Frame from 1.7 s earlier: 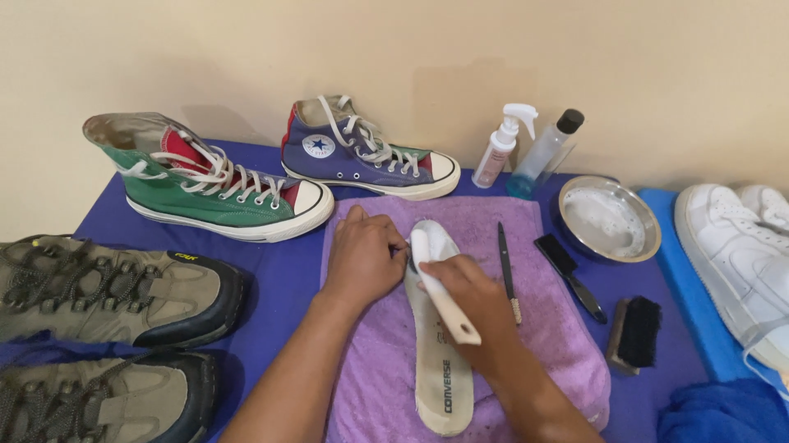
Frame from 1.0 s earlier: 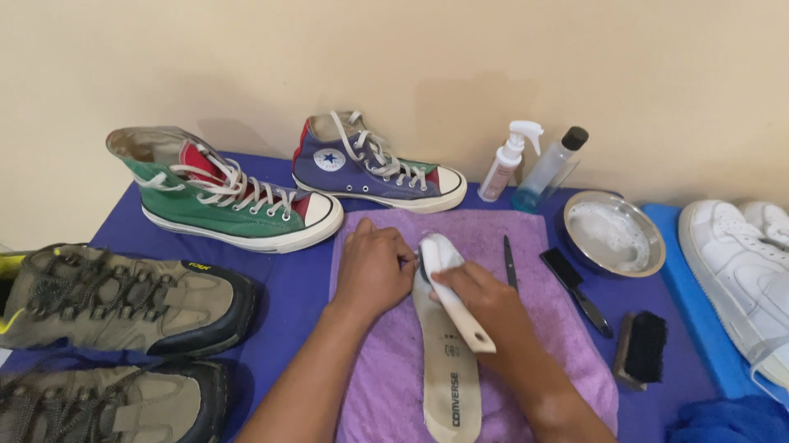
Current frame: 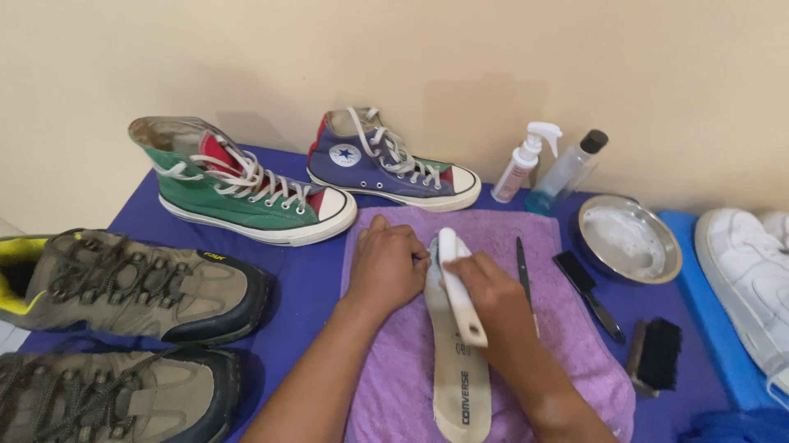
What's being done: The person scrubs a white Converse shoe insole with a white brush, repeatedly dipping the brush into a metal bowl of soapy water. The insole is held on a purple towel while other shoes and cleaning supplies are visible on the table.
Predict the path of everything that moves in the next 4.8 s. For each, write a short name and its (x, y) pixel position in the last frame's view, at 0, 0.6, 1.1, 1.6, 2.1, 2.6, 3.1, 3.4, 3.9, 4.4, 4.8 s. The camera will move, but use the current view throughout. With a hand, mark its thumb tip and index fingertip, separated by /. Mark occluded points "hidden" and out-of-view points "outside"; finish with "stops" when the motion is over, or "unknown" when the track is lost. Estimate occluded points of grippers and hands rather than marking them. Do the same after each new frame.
white long-handled scrub brush: (459, 290) (471, 285) (498, 289) (482, 292) (642, 251) (648, 258) (677, 259) (621, 287) (468, 309) (457, 313) (461, 320)
left hand: (425, 261)/(426, 260) (423, 264)/(424, 262) (423, 264)/(425, 259) (427, 263)/(427, 260) (423, 262)/(426, 258) (423, 258)/(428, 254) (420, 246)/(427, 247) (398, 257)/(445, 239) (415, 260)/(440, 247) stops
right hand: (445, 286)/(444, 268) (462, 279)/(455, 267) (480, 280)/(479, 270) (468, 295)/(461, 278) (599, 234)/(609, 235) (630, 250)/(634, 254) (651, 247)/(655, 239) (588, 256)/(578, 249) (461, 303)/(444, 289) (448, 294)/(441, 291) (451, 291)/(443, 283)

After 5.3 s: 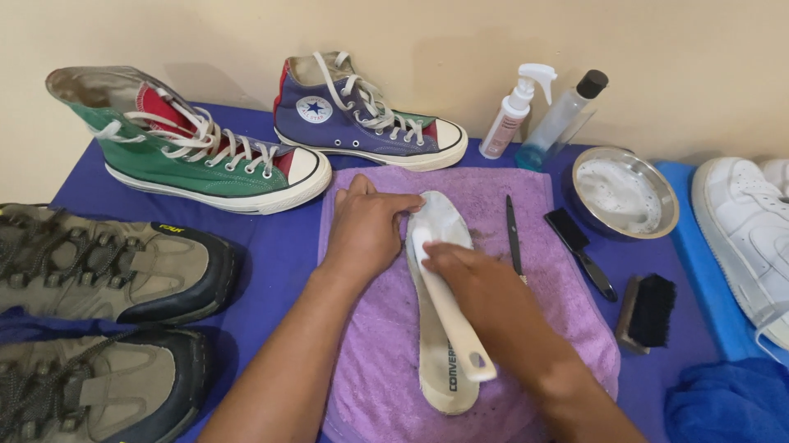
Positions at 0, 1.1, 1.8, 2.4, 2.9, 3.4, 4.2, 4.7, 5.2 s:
white long-handled scrub brush: (449, 305) (455, 274) (455, 322) (457, 248) (459, 242) (443, 256) (442, 256) (446, 242) (444, 242)
right hand: (446, 282)/(426, 261) (443, 270)/(431, 247) (447, 287)/(433, 273) (435, 243)/(430, 226) (440, 242)/(435, 225) (434, 249)/(428, 236) (431, 251)/(428, 237) (434, 244)/(430, 230) (435, 247)/(431, 226)

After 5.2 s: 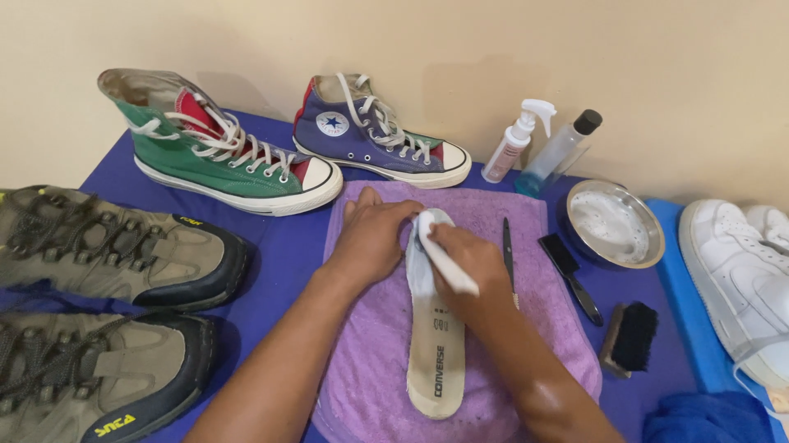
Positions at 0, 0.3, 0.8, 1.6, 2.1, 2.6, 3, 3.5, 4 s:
white long-handled scrub brush: (444, 257) (444, 360) (444, 351) (523, 351) (642, 256) (650, 254) (642, 255) (668, 250) (664, 249)
left hand: (398, 233)/(428, 220) (400, 230)/(430, 216) (395, 231)/(428, 215) (408, 230)/(429, 216) (419, 239)/(429, 216) (423, 243)/(429, 217) (420, 244)/(430, 216) (418, 253)/(433, 211) (436, 260)/(434, 213)
right hand: (435, 261)/(433, 241) (451, 328)/(429, 307) (448, 317)/(430, 292) (482, 338)/(479, 311) (617, 240)/(619, 231) (626, 237)/(627, 231) (620, 245)/(619, 237) (638, 237)/(640, 230) (629, 237)/(632, 235)

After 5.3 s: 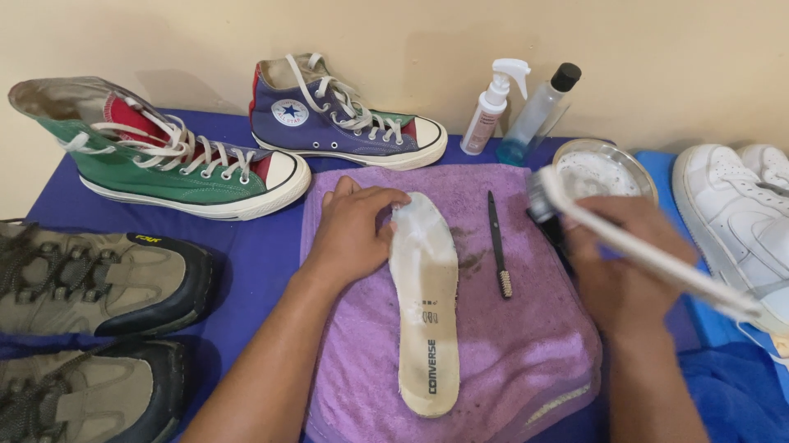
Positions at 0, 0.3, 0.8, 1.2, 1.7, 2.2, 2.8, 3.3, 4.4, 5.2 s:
white long-handled scrub brush: (639, 249) (457, 287) (438, 286) (433, 346) (438, 325) (424, 310) (438, 340) (448, 400) (572, 281) (484, 206)
left hand: (392, 226)/(410, 201) (381, 216)/(405, 202) (370, 221)/(404, 208) (369, 224)/(403, 207) (376, 222)/(405, 209) (372, 226)/(405, 209) (388, 219)/(405, 214) (398, 224)/(404, 215) stops
right hand: (574, 210)/(576, 207) (438, 269)/(422, 256) (433, 280)/(412, 260) (419, 328)/(405, 292) (440, 328)/(416, 275) (419, 308)/(406, 271) (438, 315)/(429, 284) (453, 384)/(435, 357) (555, 295)/(528, 275) (478, 194)/(477, 195)

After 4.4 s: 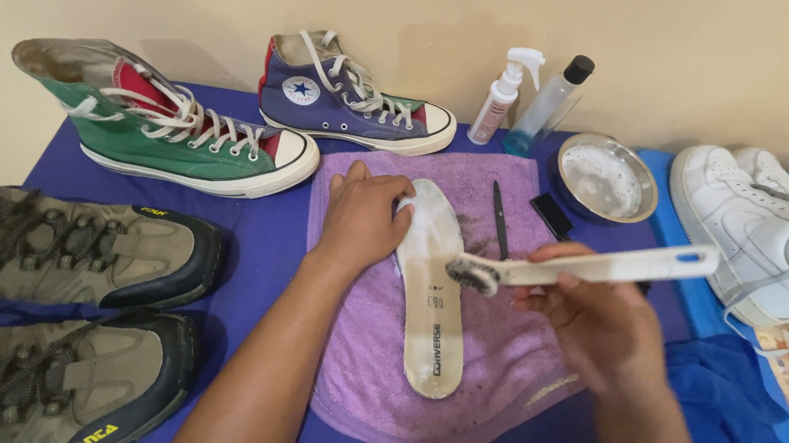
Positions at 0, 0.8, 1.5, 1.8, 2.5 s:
white long-handled scrub brush: (579, 268) (491, 195) (482, 198) (475, 200) (464, 225)
right hand: (563, 282)/(535, 262) (486, 183)/(484, 184) (474, 190)/(480, 180) (457, 211)/(479, 179) (452, 231)/(462, 203)

